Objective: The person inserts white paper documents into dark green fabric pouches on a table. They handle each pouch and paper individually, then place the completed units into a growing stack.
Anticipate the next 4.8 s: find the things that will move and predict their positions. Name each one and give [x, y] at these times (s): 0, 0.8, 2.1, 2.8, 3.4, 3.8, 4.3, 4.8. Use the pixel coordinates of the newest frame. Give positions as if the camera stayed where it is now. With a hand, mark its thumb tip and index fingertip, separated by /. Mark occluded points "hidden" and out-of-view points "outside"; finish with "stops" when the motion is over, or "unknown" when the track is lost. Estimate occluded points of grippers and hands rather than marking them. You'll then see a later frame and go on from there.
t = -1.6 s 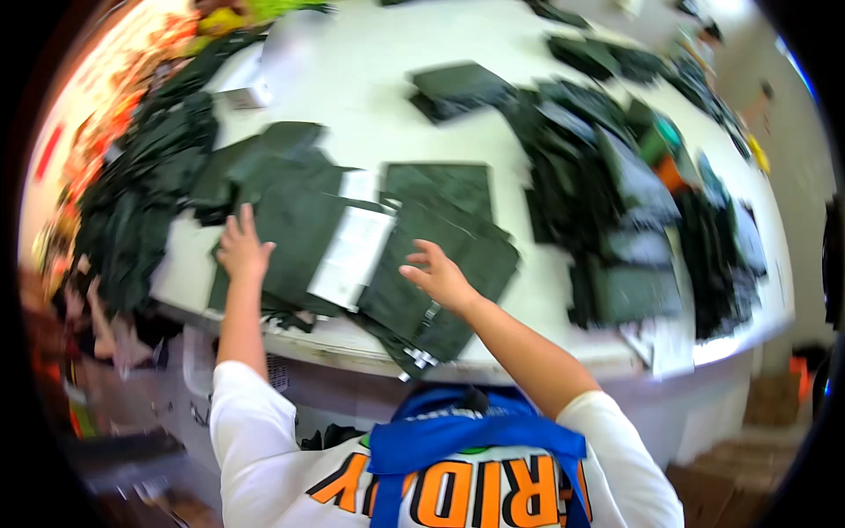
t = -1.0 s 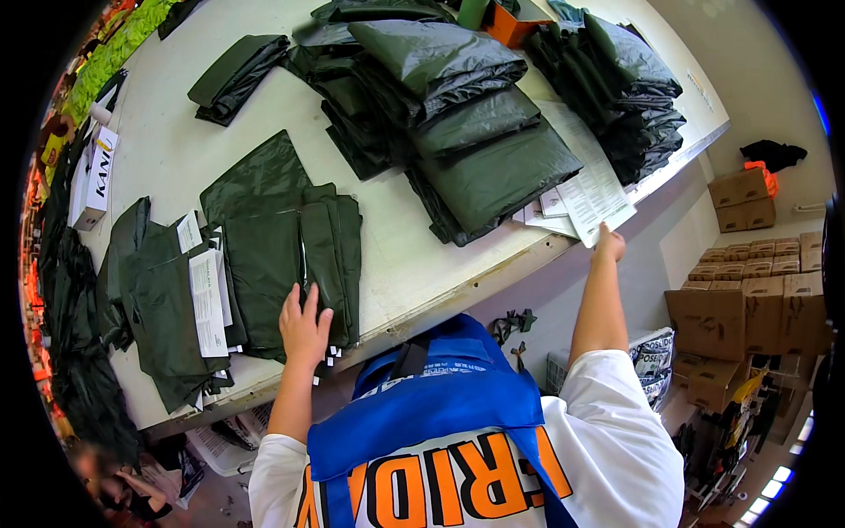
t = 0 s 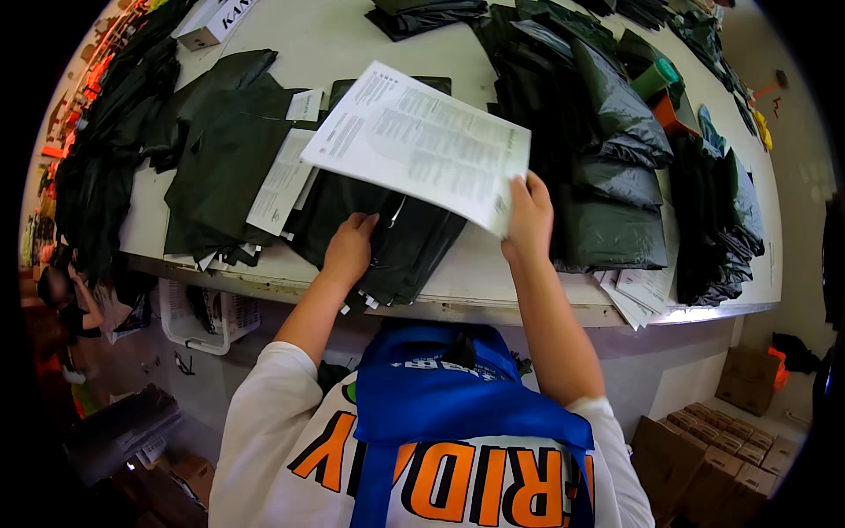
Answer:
white printed sheet: [422, 148] [462, 254] [443, 232] [259, 153] [302, 104] stops
white printed sheet: hidden hidden [522, 223] [538, 200] [515, 263] [528, 260] [490, 273] [403, 228]
dark green fabric pouch: [380, 244] [375, 200] [354, 217] [194, 128] [212, 146] [212, 146] [212, 146] hidden
dark green fabric pouch: hidden hidden hidden [371, 239] [392, 215] [392, 223] [397, 221] [281, 188]
left hand: [363, 236]/[375, 216] [372, 230]/[376, 205] [379, 254]/[398, 209] [180, 162]/[190, 117] [409, 231]/[406, 228] [426, 259]/[422, 254] [425, 272]/[423, 268] [338, 262]/[340, 253]
right hand: [515, 178]/[512, 170] [560, 250]/[558, 252] [540, 202]/[537, 214] [638, 237]/[630, 238] [600, 272]/[594, 274] [594, 280]/[586, 281] [523, 292]/[516, 283] [400, 244]/[390, 240]

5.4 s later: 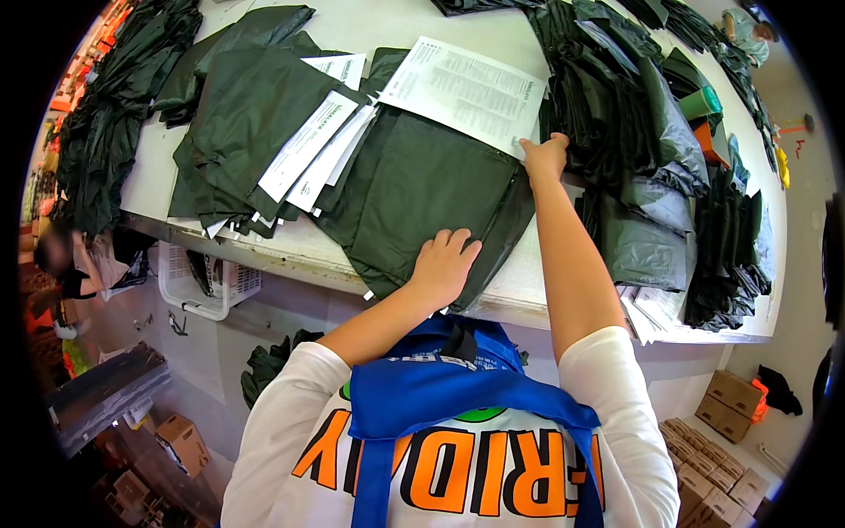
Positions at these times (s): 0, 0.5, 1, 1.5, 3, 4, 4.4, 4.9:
white printed sheet: [465, 94] [466, 80] [583, 222] [532, 242] [515, 259] [296, 89] [319, 147] [319, 147]
white printed sheet: hidden hidden hidden hidden [533, 233] [567, 254] [565, 274] [534, 261]
dark green fabric pouch: [436, 205] [436, 205] [424, 197] [427, 209] [432, 224] [220, 113] [242, 141] [242, 141]
dark green fabric pouch: hidden hidden hidden hidden hidden [441, 215] [435, 209] [458, 212]
left hand: [467, 269]/[479, 243] [455, 258]/[464, 243] [436, 243]/[441, 220] [464, 242]/[464, 236] [476, 293]/[519, 290] [255, 156]/[277, 129] [453, 235]/[448, 221] [487, 254]/[486, 248]
right hand: [522, 139]/[554, 136] [512, 118]/[520, 124] [630, 304]/[622, 307] [552, 290]/[545, 298] [520, 272]/[522, 270] [627, 286]/[622, 277] [625, 308]/[621, 296] [554, 283]/[550, 271]

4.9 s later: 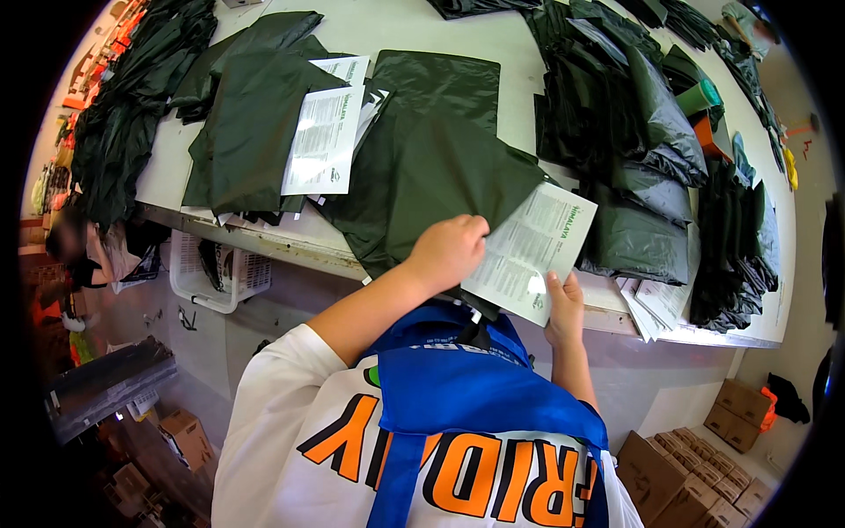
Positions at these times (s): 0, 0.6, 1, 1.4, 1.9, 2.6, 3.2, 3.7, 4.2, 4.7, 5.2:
white printed sheet: [531, 252] [503, 247] [494, 247] [500, 244] [314, 105] [290, 134] stops
white printed sheet: hidden hidden hidden hidden [667, 291] [669, 280] [670, 297] [674, 309] [702, 351] [546, 257] [545, 211]
dark green fabric pouch: [449, 198] [430, 218] [426, 206] [423, 210] [262, 94] [241, 134] stops
dark green fabric pouch: hidden hidden hidden hidden [460, 210] [460, 210] [460, 210] [455, 209] [448, 204] [438, 185] [434, 195]
left hand: [480, 241]/[479, 235] [458, 258]/[452, 225] [455, 243]/[453, 237] [463, 245]/[459, 239] [318, 159]/[310, 122] [453, 235]/[470, 211] [462, 234]/[459, 218] [452, 233]/[455, 215] [446, 230]/[457, 214] [428, 229]/[445, 207] [434, 237]/[451, 215]
right hand: [550, 272]/[546, 260] [509, 261]/[498, 257] [500, 265]/[493, 271] [497, 259]/[490, 261] [573, 237]/[564, 224] [661, 317]/[656, 322] [667, 329]/[661, 337] [677, 341]/[673, 344] [710, 399]/[712, 393] [634, 259]/[631, 253] [623, 185]/[618, 182]

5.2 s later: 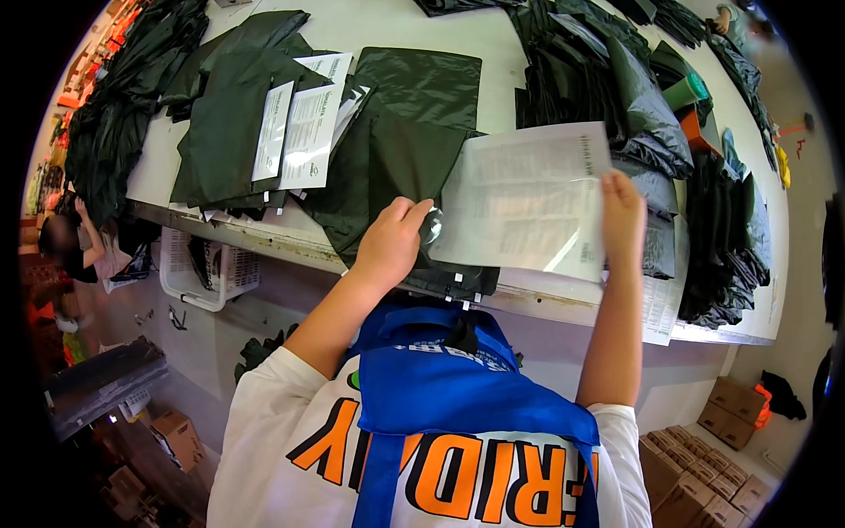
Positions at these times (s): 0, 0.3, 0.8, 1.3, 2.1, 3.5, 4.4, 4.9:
white printed sheet: [522, 201] [490, 214] [520, 262] [489, 267] [458, 222] [280, 138] stops
white printed sheet: hidden hidden hidden hidden [652, 298] [701, 350] [520, 234] [508, 258]
dark green fabric pouch: [409, 185] [414, 188] [434, 207] [435, 214] [369, 148] [240, 123] stops
dark green fabric pouch: hidden hidden hidden hidden [495, 193] [428, 199] [408, 200] [447, 216]
left hand: [411, 228]/[428, 206] [427, 229]/[440, 209] [473, 257]/[482, 251] [380, 208]/[366, 189] [412, 219]/[414, 212] [434, 227]/[447, 214] [444, 234]/[452, 214] [421, 230]/[420, 199]
right hand: [604, 176]/[600, 173] [509, 213]/[511, 216] [540, 266]/[535, 255] [514, 274]/[511, 266] [461, 221]/[451, 215] [700, 397]/[701, 394] [578, 249]/[568, 246] [513, 275]/[505, 266]

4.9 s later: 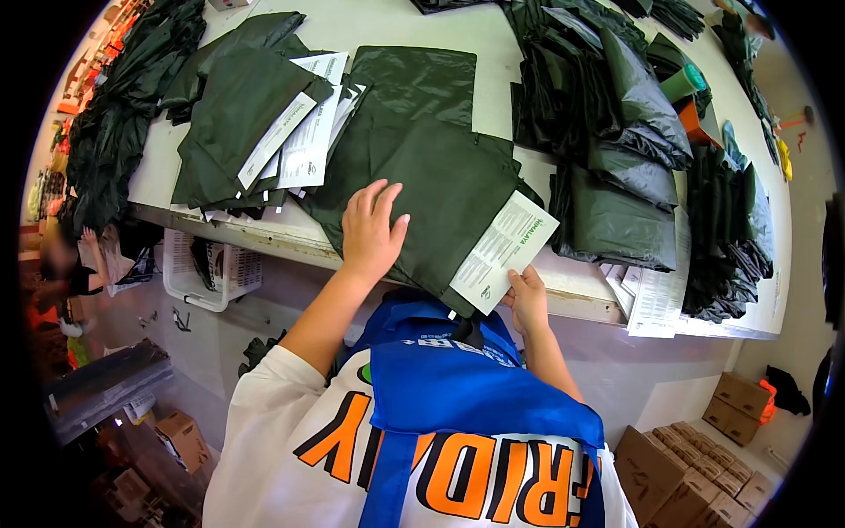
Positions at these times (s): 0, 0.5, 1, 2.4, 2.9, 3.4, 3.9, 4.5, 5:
white printed sheet: [504, 252] [489, 247] [334, 138] [307, 167] stops
dark green fabric pouch: [442, 211] [415, 194] [228, 88] [242, 134] stops
bunch of dark green pouches: hidden hidden [437, 201] [366, 138] [451, 191] [426, 156] [472, 243] [530, 238] [483, 117]
dark green fabric pouch: hidden hidden hidden hidden [375, 176] [375, 176] [375, 176] [375, 176] [387, 203]
left hand: [416, 226]/[414, 195] [448, 233]/[447, 228] [260, 150]/[260, 131] [329, 201]/[334, 191] [419, 253]/[434, 218] [373, 221]/[375, 195] [463, 319]/[497, 296] [390, 250]/[374, 212] [416, 258]/[418, 237]
right hand: [511, 270]/[504, 260] [496, 265]/[489, 259] [375, 207]/[371, 186] [492, 208]/[489, 203] [488, 217]/[508, 199] [461, 222]/[494, 195] [545, 266]/[533, 256] [591, 267]/[590, 249] [535, 193]/[537, 178]

